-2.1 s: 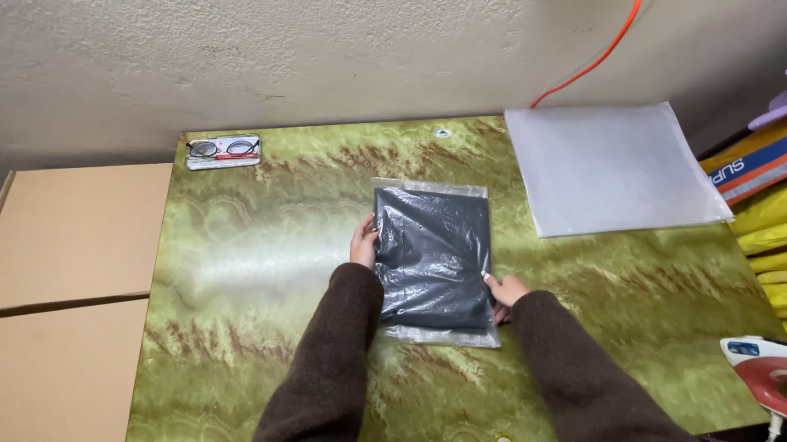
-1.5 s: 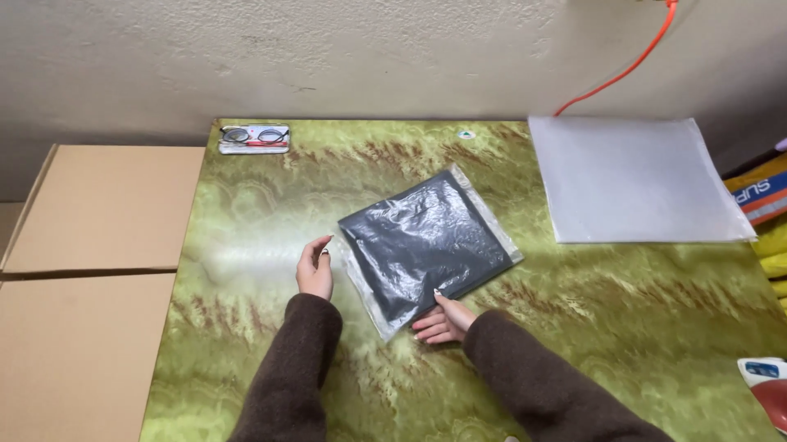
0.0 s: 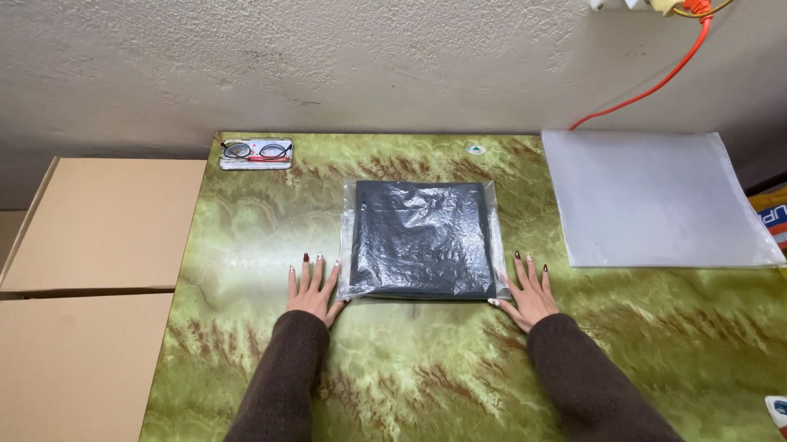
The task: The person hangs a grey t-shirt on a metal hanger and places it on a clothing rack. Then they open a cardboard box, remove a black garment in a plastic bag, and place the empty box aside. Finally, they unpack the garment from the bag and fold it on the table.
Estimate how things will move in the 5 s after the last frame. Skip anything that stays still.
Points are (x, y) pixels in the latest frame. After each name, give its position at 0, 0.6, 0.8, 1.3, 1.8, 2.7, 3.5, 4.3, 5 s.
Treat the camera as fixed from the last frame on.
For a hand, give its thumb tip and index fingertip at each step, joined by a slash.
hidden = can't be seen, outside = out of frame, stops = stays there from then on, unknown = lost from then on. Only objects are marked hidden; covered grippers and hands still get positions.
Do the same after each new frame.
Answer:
clear plastic zip bag: (422, 242) (424, 239) (429, 233) (434, 240) (431, 281) (428, 293) (432, 301) (419, 300) (416, 297)
folded black garment: (422, 239) (424, 238) (428, 228) (428, 219) (427, 241) (413, 247) stops
left hand: (344, 301)/(340, 266) (344, 294)/(344, 289) (344, 272)/(343, 276) (339, 225)/(346, 233) (347, 298)/(351, 304) (348, 381)/(349, 382) (342, 402)/(340, 409) (330, 391)/(335, 400) (327, 375)/(330, 386)
right hand: (494, 298)/(500, 275) (506, 288)/(503, 281) (520, 263)/(518, 265) (529, 217)/(525, 228) (510, 282)/(510, 284) (521, 374)/(522, 385) (545, 384)/(512, 396) (327, 402)/(333, 419) (336, 387)/(337, 405)

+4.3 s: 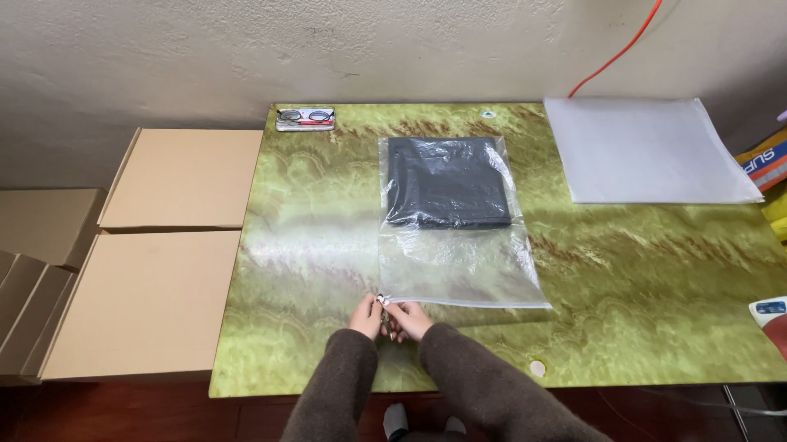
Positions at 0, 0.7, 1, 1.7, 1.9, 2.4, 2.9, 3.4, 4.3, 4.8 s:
clear plastic zip bag: (453, 221) (449, 223) (441, 223) (437, 217) (437, 217) (447, 228) (453, 228) (467, 234) (472, 227) (470, 221)
left hand: (378, 301)/(382, 310) (373, 295)/(376, 305) (359, 296)/(362, 303) (350, 292)/(354, 299) (348, 291)/(352, 297) (364, 312)/(359, 317) (432, 304)/(425, 288) (449, 284)/(440, 285) (409, 235)/(401, 241) (384, 199)/(384, 208)
right hand: (380, 299)/(383, 316) (385, 292)/(386, 306) (405, 289)/(406, 301) (479, 290)/(481, 300) (504, 290)/(506, 300) (510, 294)/(506, 301) (514, 277)/(518, 289) (507, 311)/(494, 326) (475, 232)/(470, 237) (459, 203)/(479, 227)

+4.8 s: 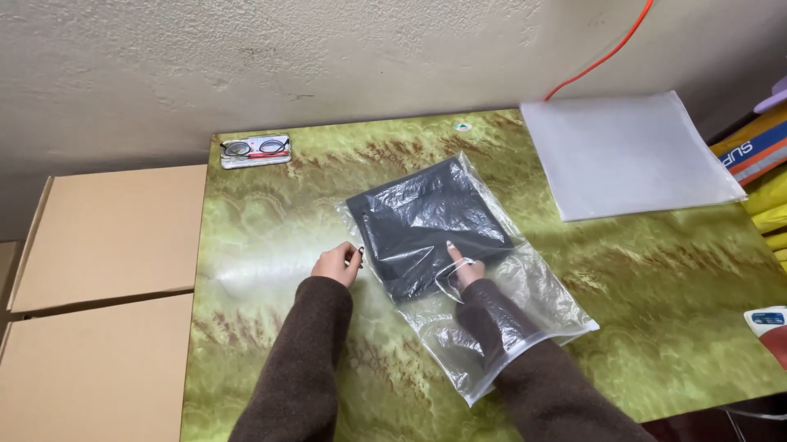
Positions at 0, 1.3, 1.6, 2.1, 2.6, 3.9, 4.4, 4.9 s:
clear plastic zip bag: (457, 270) (444, 284) (391, 271) (373, 271) (378, 273) (394, 246) (398, 243) (414, 229)
folded black garment: (428, 228) (427, 273) (434, 281) (510, 290) (601, 314) (624, 300) stops
left hand: (356, 255)/(357, 263) (333, 224)/(332, 228) (272, 227)/(272, 230) (255, 244)/(253, 247) (271, 246)/(257, 245) (409, 328)/(397, 278) (379, 314)/(391, 264) (368, 282)/(371, 242)
right hand: (442, 244)/(464, 263) (463, 264)/(468, 265) (476, 272)/(479, 273) (544, 281)/(552, 281) (654, 317)/(657, 321) (568, 272)/(574, 256) (522, 261)/(527, 261) (529, 280)/(526, 282)

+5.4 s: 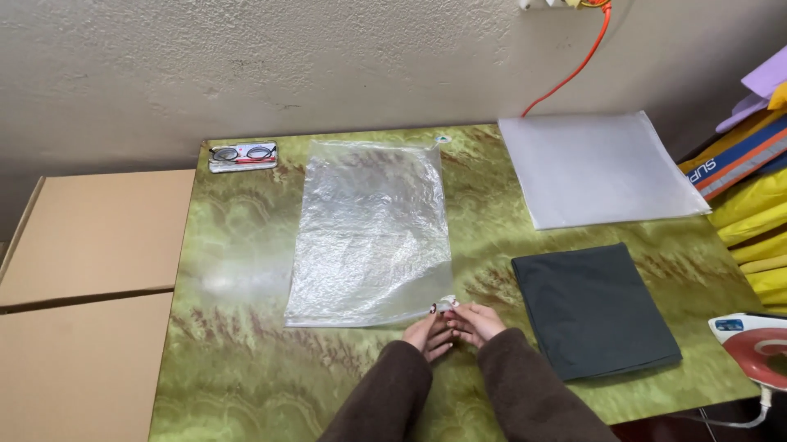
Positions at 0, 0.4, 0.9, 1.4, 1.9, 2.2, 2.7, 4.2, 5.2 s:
clear plastic zip bag: (373, 231) (371, 231) (371, 233) (366, 235) (370, 230) (380, 227) (395, 224) (352, 262) (372, 302)
left hand: (440, 310)/(447, 313) (440, 313)/(436, 320) (441, 306)/(435, 315) (446, 303)/(448, 317) (414, 300)/(413, 310) (376, 302)/(374, 313) (330, 311)/(327, 322) (394, 362)/(394, 378) (387, 347)/(376, 322)
right hand: (454, 308)/(450, 309) (448, 312)/(452, 319) (448, 308)/(449, 321) (446, 306)/(447, 317) (453, 299)/(454, 309) (474, 290)/(476, 301) (498, 289)/(500, 300) (430, 285)/(424, 280) (398, 356)/(389, 332)

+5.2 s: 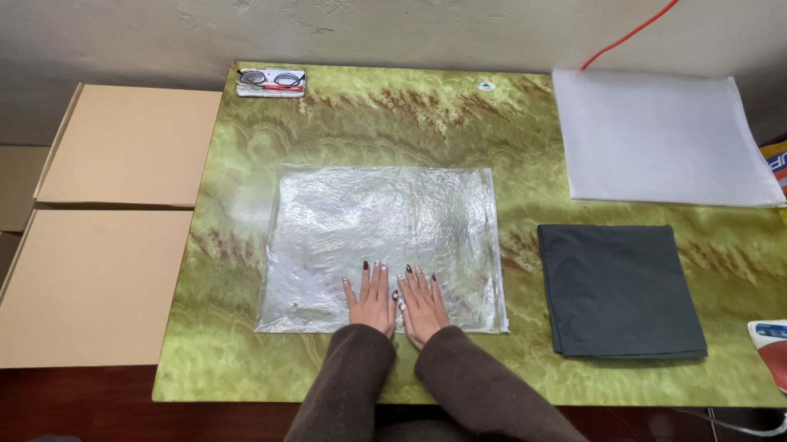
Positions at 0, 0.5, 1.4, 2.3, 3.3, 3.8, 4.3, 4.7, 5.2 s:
left hand: (393, 294)/(386, 268) (314, 300)/(290, 280) (357, 241)/(345, 217) (315, 225)/(303, 202) (376, 197)/(377, 176) (334, 194)/(323, 171) (320, 193)/(304, 171) (322, 216)/(310, 189) (320, 248)/(311, 223)
right hand: (403, 304)/(397, 279) (449, 294)/(453, 268) (454, 245)/(457, 219) (443, 225)/(448, 205) (390, 198)/(385, 179) (434, 192)/(441, 174) (454, 196)/(465, 174) (492, 190)/(499, 169) (445, 251)/(452, 229)

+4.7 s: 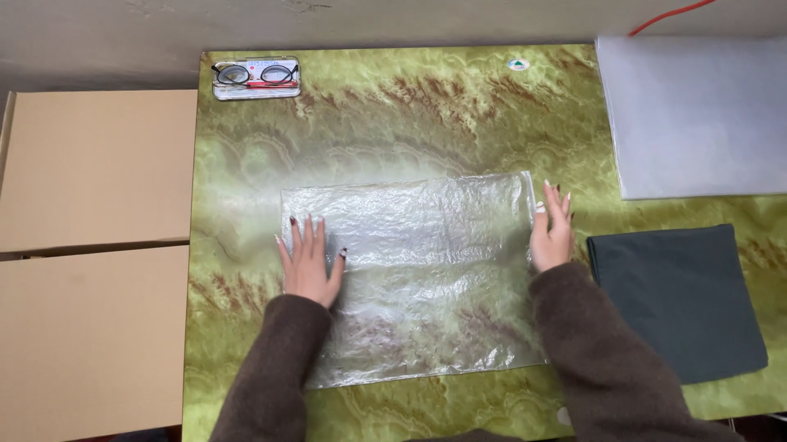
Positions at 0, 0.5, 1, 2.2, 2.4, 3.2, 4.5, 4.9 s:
clear plastic zip bag: (414, 277) (408, 275) (409, 272) (420, 283) (418, 283) (431, 249) (695, 166) (743, 123)
left hand: (341, 254)/(322, 221) (341, 287)/(328, 259) (321, 283)/(313, 259) (294, 275)/(293, 276) (292, 277)/(289, 276) (289, 242)/(289, 241) (565, 102)/(559, 97) (636, 76)/(633, 70)
right hand: (542, 212)/(548, 183) (483, 277)/(489, 250) (503, 266)/(514, 240) (539, 217)/(544, 214) (543, 227)/(546, 228) (581, 254)/(583, 248) outside outside

